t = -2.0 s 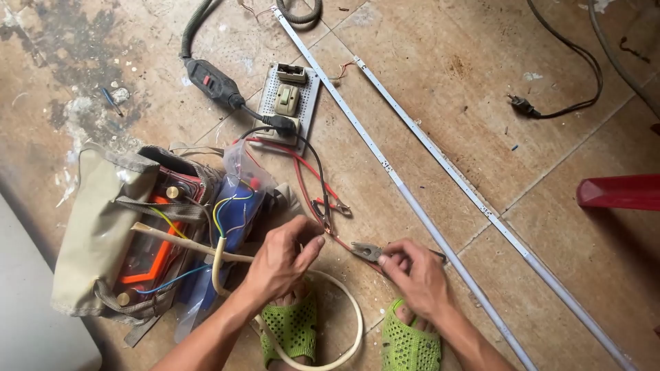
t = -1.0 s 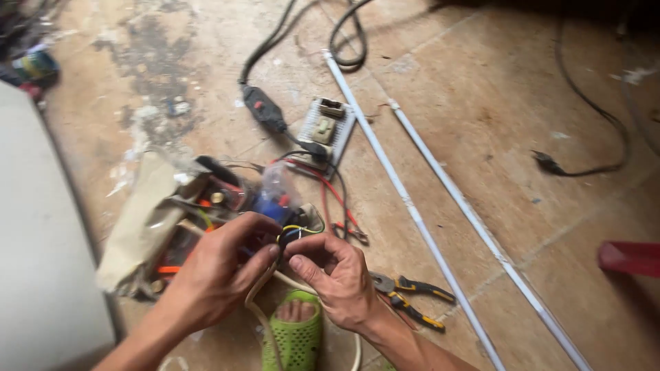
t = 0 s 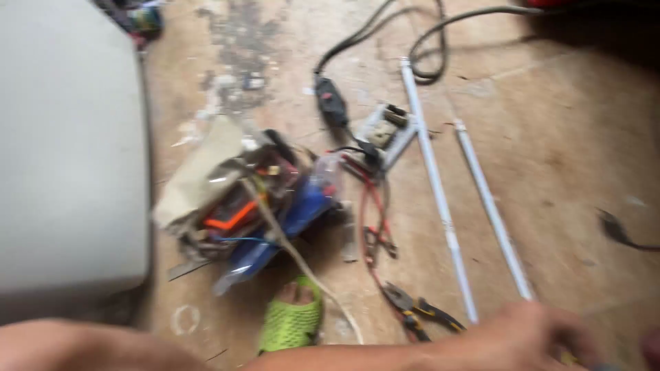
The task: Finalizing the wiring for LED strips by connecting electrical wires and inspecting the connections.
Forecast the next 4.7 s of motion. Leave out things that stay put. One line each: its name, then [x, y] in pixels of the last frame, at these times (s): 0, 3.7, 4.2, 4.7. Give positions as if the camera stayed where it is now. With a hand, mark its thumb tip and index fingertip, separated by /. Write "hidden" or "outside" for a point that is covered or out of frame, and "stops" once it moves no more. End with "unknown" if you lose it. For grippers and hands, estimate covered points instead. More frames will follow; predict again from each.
cream electrical cable: [335, 301] hidden hidden [356, 316]

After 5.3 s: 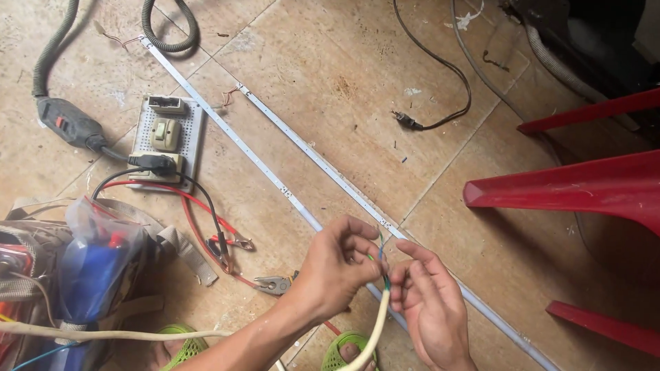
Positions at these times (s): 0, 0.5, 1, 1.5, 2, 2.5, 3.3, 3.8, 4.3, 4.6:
cream electrical cable: [377, 330] [391, 331] [220, 345] [387, 311] [400, 306] [403, 301] stops
left hand: [380, 270]/[377, 241] [373, 266]/[368, 255] [367, 247]/[365, 241] [378, 241]/[380, 237] [386, 241]/[385, 240] stops
right hand: [411, 270]/[395, 250] [373, 279]/[369, 262] unknown

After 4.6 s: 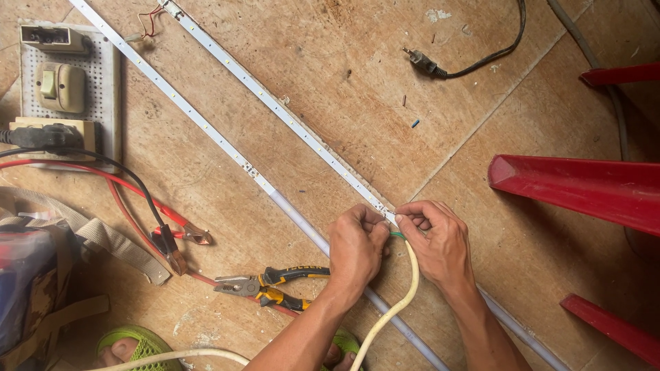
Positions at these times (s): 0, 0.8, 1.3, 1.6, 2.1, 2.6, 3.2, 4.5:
right hand: [401, 219]/[400, 216] [400, 219]/[399, 216] [400, 219]/[399, 216] [399, 212]/[398, 208] [392, 214]/[390, 210] [390, 214]/[389, 211] [389, 213]/[388, 210] [388, 212]/[384, 211]

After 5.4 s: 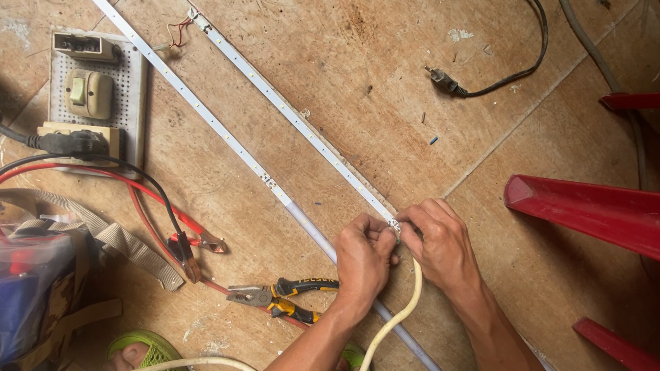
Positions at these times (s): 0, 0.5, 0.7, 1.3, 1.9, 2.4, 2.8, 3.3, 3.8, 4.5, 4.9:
cream electrical cable: [400, 317] [399, 317] [399, 316] [420, 352] outside outside outside outside [429, 359] [422, 346] [427, 343]
long white LED strip: [394, 224] [394, 224] [394, 224] [394, 224] [394, 224] [394, 224] [394, 224] [418, 212] [423, 209] [399, 186] [385, 178]
left hand: [389, 234]/[391, 235] [390, 234]/[391, 235] [389, 234]/[390, 235] [399, 283]/[397, 279] [448, 368]/[450, 361] [435, 353]/[438, 341] [456, 348]/[460, 341] [440, 243]/[456, 222] [452, 231]/[442, 223] [362, 152]/[364, 150] [302, 117]/[329, 107]
right hand: [402, 223]/[398, 223] [402, 224]/[399, 224] [401, 224]/[399, 224] [421, 290]/[429, 283] [450, 358]/[451, 348] [449, 355]/[443, 342] [466, 355]/[455, 343] [464, 334]/[464, 328] [466, 304]/[467, 306] [476, 292]/[476, 289] [478, 297]/[477, 310]

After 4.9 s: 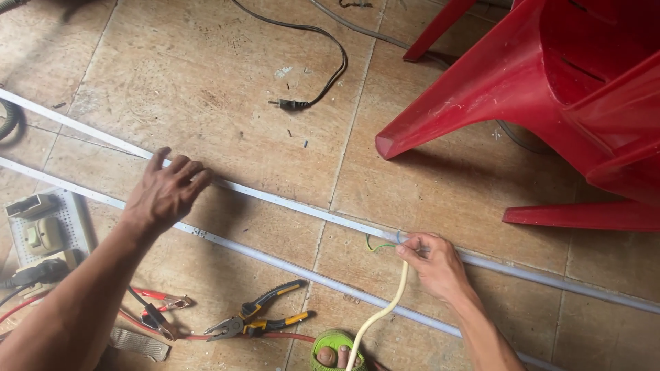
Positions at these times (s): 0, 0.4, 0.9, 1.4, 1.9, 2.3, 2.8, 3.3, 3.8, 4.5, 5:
cream electrical cable: [382, 313] [399, 326] [421, 307] [434, 296] [458, 291] [448, 290] [447, 292] [416, 286] [403, 292] [389, 319] [381, 327]
long white LED strip: [289, 204] [286, 207] [252, 197] [246, 185] [265, 177] [255, 175] [242, 162] [265, 172] [286, 177] [302, 178] [302, 178]
left hand: [196, 190]/[210, 175] [232, 189]/[239, 172] [206, 179]/[203, 172] [202, 171]/[203, 144] [209, 160]/[197, 143] [188, 154]/[188, 148] [164, 143]/[171, 132] [134, 138]/[135, 130] [184, 145]/[180, 141] [373, 248]/[363, 249] [391, 249]/[387, 250]
right hand: [398, 252]/[405, 262] [426, 270]/[431, 277] [435, 260]/[439, 267] [446, 255]/[453, 264] [470, 252]/[473, 259] [464, 245]/[470, 253] [463, 243]/[468, 254] [449, 232]/[451, 240] [435, 237]/[430, 246] [384, 274]/[385, 271] [413, 266]/[414, 256]

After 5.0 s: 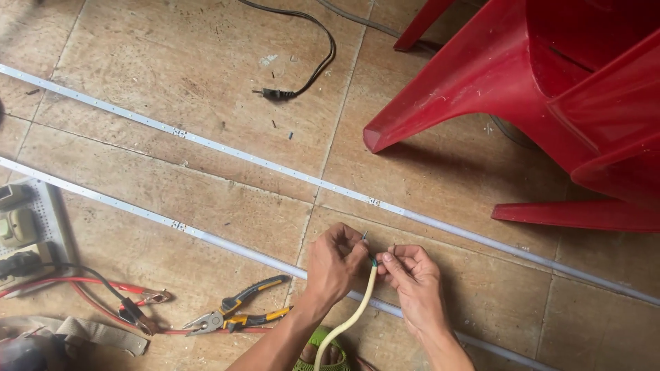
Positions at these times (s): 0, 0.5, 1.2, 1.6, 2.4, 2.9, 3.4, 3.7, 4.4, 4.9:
cream electrical cable: [351, 322] [387, 274] [393, 260] stops
left hand: [364, 243]/[361, 245] [378, 220]/[373, 220] [377, 218]/[377, 223] [376, 217]/[377, 223] [375, 217]/[378, 225] [376, 218]/[378, 226] [377, 223]/[376, 228] stops
right hand: [388, 260]/[390, 250] [396, 222]/[402, 218] [387, 211]/[389, 207] [386, 212]/[388, 209] stops

